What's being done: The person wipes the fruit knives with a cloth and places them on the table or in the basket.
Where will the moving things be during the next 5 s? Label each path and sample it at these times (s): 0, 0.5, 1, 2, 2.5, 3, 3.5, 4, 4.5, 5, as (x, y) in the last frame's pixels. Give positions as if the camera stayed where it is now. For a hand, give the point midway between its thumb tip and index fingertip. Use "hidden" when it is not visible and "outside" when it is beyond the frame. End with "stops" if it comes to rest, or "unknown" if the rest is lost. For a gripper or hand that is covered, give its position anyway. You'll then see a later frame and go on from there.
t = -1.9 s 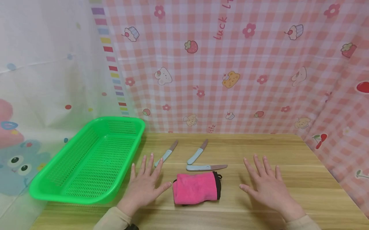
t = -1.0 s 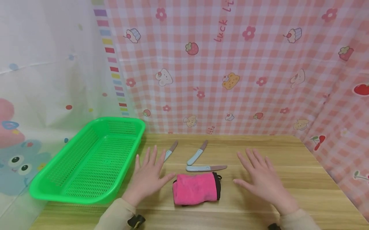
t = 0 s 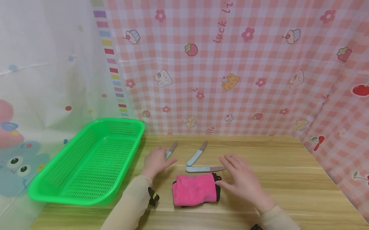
fruit knife with light blue handle: (168, 155) (168, 155) (168, 154) (170, 147) (173, 148) (175, 150) (176, 151) (179, 154) (185, 157) (192, 158)
pink cloth with black edge: (196, 190) (196, 190) (196, 190) (196, 190) (196, 190) (186, 195) (186, 200) (194, 203) (213, 174) (216, 163)
left hand: (172, 153) (168, 157) (167, 157) (168, 152) (171, 151) (174, 150) (175, 150) (179, 152) (186, 155) (191, 158)
right hand: (215, 167) (207, 167) (199, 166) (186, 179) (180, 185) (180, 188) (181, 191) (189, 193) (207, 168) (210, 157)

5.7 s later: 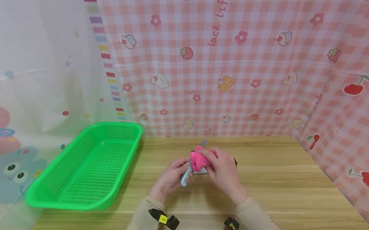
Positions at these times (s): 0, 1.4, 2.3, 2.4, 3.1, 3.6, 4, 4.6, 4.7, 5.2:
fruit knife with light blue handle: (190, 167) (192, 162) (192, 162) (192, 164) (191, 165) (194, 163) (194, 162) (192, 161) stops
pink cloth with black edge: (202, 160) (220, 144) (207, 157) (205, 158) (203, 158) (210, 151) (216, 148) (223, 148) (223, 148) (212, 154)
right hand: (199, 155) (216, 140) (203, 152) (201, 153) (200, 153) (206, 146) (212, 144) (220, 144) (220, 144) (209, 150)

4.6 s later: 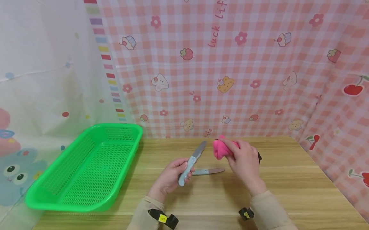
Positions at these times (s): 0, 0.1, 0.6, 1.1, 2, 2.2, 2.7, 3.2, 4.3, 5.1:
fruit knife with light blue handle: (192, 162) (191, 161) (192, 161) (193, 165) (195, 164) (196, 163) (195, 164) (191, 162) (187, 152) (192, 153)
pink cloth with black edge: (224, 149) (223, 149) (212, 155) (205, 158) (210, 153) (212, 151) (222, 149) (226, 153) (225, 155) (209, 156)
left hand: (191, 161) (190, 160) (190, 160) (193, 162) (194, 163) (194, 163) (193, 162) (190, 160) (184, 152) (191, 152)
right hand: (220, 145) (220, 145) (209, 151) (203, 153) (208, 148) (210, 147) (218, 145) (223, 149) (222, 152) (207, 151)

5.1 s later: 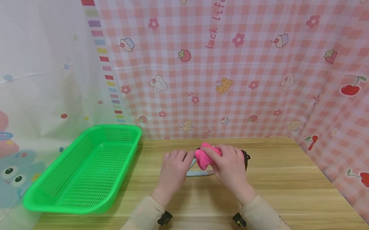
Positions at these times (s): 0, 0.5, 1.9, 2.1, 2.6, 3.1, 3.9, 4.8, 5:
fruit knife with light blue handle: (191, 154) (194, 155) (194, 156) (195, 157) (195, 158) stops
pink cloth with black edge: (208, 157) (212, 155) (211, 156) (207, 157) (208, 158) (217, 155) (228, 154) (217, 159) (213, 161)
right hand: (205, 152) (209, 150) (208, 151) (205, 153) (206, 153) (215, 151) (226, 151) (216, 157) (211, 157)

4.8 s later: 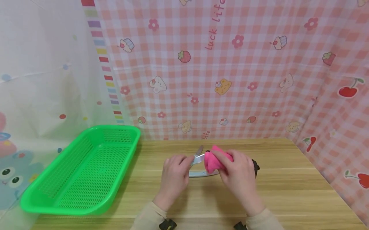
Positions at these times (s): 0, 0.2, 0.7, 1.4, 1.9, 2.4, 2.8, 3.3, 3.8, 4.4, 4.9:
fruit knife with light blue handle: (194, 161) (195, 161) (196, 163) (190, 158) (178, 145) (141, 128) (112, 131) (94, 139) (94, 149) (93, 158) (96, 164)
pink cloth with black edge: (216, 160) (212, 162) (211, 163) (231, 156) (236, 155) (238, 155) (239, 156) stops
left hand: (191, 159) (192, 160) (192, 161) (186, 157) (173, 145) (141, 129) (116, 130) (98, 138) (96, 148) (96, 155) (100, 161)
right hand: (215, 157) (210, 158) (209, 158) (227, 152) (234, 152) (235, 152) (237, 152) stops

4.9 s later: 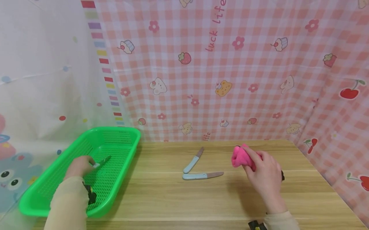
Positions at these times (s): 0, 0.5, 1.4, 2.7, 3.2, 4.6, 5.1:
left hand: (99, 163) (103, 160) (114, 139) (165, 147) (189, 157) (202, 177) (200, 178)

